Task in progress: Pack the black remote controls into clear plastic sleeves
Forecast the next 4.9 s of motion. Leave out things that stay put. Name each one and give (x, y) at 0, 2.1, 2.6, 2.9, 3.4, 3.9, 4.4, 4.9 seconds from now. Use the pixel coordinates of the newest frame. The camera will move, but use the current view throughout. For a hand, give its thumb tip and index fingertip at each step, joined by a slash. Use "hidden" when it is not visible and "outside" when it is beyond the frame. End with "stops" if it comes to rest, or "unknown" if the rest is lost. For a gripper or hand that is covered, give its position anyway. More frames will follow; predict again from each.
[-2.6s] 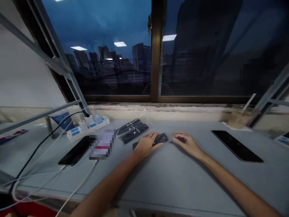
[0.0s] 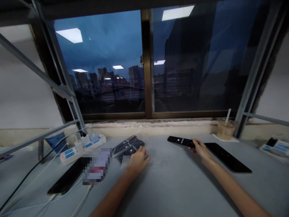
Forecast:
black remote control: (131, 151) (131, 151) (131, 151) (131, 151) (128, 153) (132, 153) (138, 150) (148, 154)
clear plastic sleeve: (131, 151) (131, 151) (131, 151) (131, 151) (129, 153) (134, 152) (141, 149) (153, 153)
right hand: (193, 139)/(191, 139) (184, 153)/(181, 145) (183, 154)/(181, 146) (183, 155)/(181, 146) (184, 153)/(182, 146) (183, 153)/(180, 145) (183, 151)/(180, 144) (177, 144)/(174, 147)

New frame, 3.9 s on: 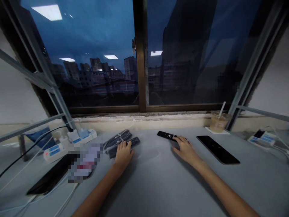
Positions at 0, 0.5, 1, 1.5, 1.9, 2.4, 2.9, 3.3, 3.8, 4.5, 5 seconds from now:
black remote control: (125, 147) (131, 144) (140, 148) (139, 148) (139, 149) (138, 148) (140, 150) (145, 152) (150, 145) (172, 135) (166, 142)
clear plastic sleeve: (126, 146) (133, 144) (145, 148) (145, 147) (145, 147) (143, 147) (145, 150) (146, 152) (144, 146) (142, 148) (142, 158)
left hand: (132, 149)/(131, 143) (136, 147)/(136, 139) (145, 153)/(146, 142) (143, 153)/(146, 142) (143, 154)/(145, 143) (142, 154)/(144, 142) (145, 157)/(146, 144) (148, 159)/(150, 146) (141, 152)/(144, 141) (138, 153)/(141, 143) (141, 165)/(146, 158)
right hand: (175, 146)/(173, 138) (175, 144)/(173, 138) (169, 138)/(167, 141) (166, 140)/(165, 144) (165, 141)/(165, 143) (166, 142)/(162, 144) (163, 148)/(160, 151) (162, 149)/(165, 156) (164, 142)/(163, 145) (181, 131)/(181, 129) (172, 147)/(172, 141)

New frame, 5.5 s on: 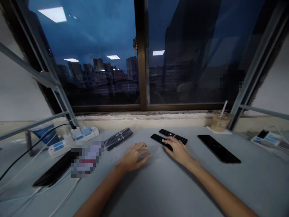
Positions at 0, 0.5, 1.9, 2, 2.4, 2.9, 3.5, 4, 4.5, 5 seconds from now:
black remote control: (163, 142) (165, 140) (169, 139) stops
black remote control: (120, 140) (120, 140) (120, 140) (120, 140) (120, 141) (125, 143) (136, 141) (141, 144) (149, 137) (175, 136)
clear plastic sleeve: (120, 140) (120, 140) (120, 140) (120, 140) (120, 141) (126, 142) (141, 141) (143, 144) (135, 138) (136, 134)
left hand: (147, 157)/(150, 155) (148, 160)/(152, 156) (142, 162)/(141, 157) (142, 161)/(140, 156) (131, 138)/(130, 135) (130, 145)/(128, 139) (140, 145)/(145, 135) (141, 147)/(150, 140) (133, 140)/(141, 132) (131, 139)/(136, 133)
right hand: (167, 146)/(163, 141) (170, 143)/(165, 143) (158, 160)/(157, 160) (158, 159)/(157, 160) (158, 159)/(154, 153) (160, 152)/(156, 148) (164, 140)/(161, 140) (160, 145)/(156, 147) (168, 135)/(165, 137) (191, 128)/(190, 125)

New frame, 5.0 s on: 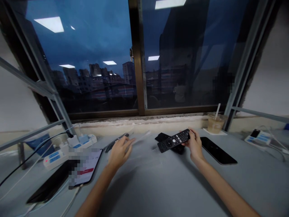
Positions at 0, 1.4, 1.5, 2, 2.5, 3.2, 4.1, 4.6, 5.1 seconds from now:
black remote control: (174, 140) (162, 146) stops
clear plastic sleeve: (135, 140) (134, 161) (133, 161) (133, 158) (133, 158) (133, 159) (143, 158) (142, 160) (141, 156)
left hand: (131, 145)/(136, 139) (150, 166)/(151, 156) (149, 165)/(151, 156) (121, 140)/(121, 136) (118, 150)/(121, 145) (141, 166)/(143, 153) (144, 165)/(139, 160) (139, 161)/(134, 167) (136, 158)/(138, 156)
right hand: (189, 131)/(187, 129) (167, 152)/(165, 146) (166, 152)/(163, 147) (166, 153)/(165, 142) (165, 153)/(168, 142) (165, 152)/(168, 141) (160, 149)/(161, 140) (160, 152)/(159, 142) (157, 153)/(157, 142)

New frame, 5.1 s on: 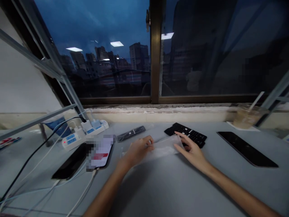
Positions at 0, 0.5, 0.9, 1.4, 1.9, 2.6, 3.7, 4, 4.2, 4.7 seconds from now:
clear plastic sleeve: (158, 148) (156, 144) (154, 147) (154, 149) (154, 150) (154, 149) (154, 148) (154, 149) stops
left hand: (151, 148)/(153, 146) (144, 141)/(142, 141) (142, 144)/(142, 142) (161, 157)/(159, 144) (159, 149)/(155, 146) (154, 145)/(152, 145) (153, 143)/(152, 143) (153, 144)/(152, 145) (153, 146)/(152, 147) (144, 144)/(139, 138)
right hand: (176, 145)/(175, 133) (175, 144)/(173, 138) (174, 147)/(172, 137) (172, 150)/(169, 142) (171, 156)/(165, 155) (170, 155)/(167, 142) (171, 155)/(166, 142) (170, 156)/(166, 145) (170, 159)/(165, 154) (169, 160)/(165, 157)

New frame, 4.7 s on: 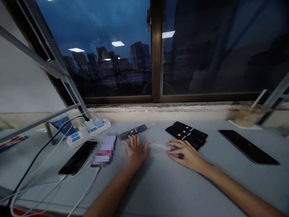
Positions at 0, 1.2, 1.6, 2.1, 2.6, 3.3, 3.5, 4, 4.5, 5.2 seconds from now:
black remote control: (133, 131) (133, 131) (133, 131) (133, 132) (146, 130) (160, 134) (161, 135) (161, 138) (162, 141) (166, 145)
clear plastic sleeve: (135, 131) (135, 131) (135, 131) (135, 131) (150, 128) (165, 134) (166, 135) (167, 138) (163, 141) (159, 146)
left hand: (146, 142)/(140, 136) (154, 143)/(155, 145) (151, 139)/(151, 135) (134, 134)/(130, 130) (143, 135)/(142, 127) (153, 139)/(155, 128) (154, 141)/(156, 129) (157, 143)/(156, 133) (156, 147)/(157, 138) (155, 149)/(159, 140)
right hand: (170, 157)/(166, 154) (171, 152)/(165, 145) (172, 153)/(166, 145) (174, 150)/(168, 145) (179, 141)/(176, 134) (185, 135)/(179, 134) (186, 135)/(180, 133) (187, 137)/(178, 136) (185, 139)/(176, 138) (181, 143)/(176, 144)

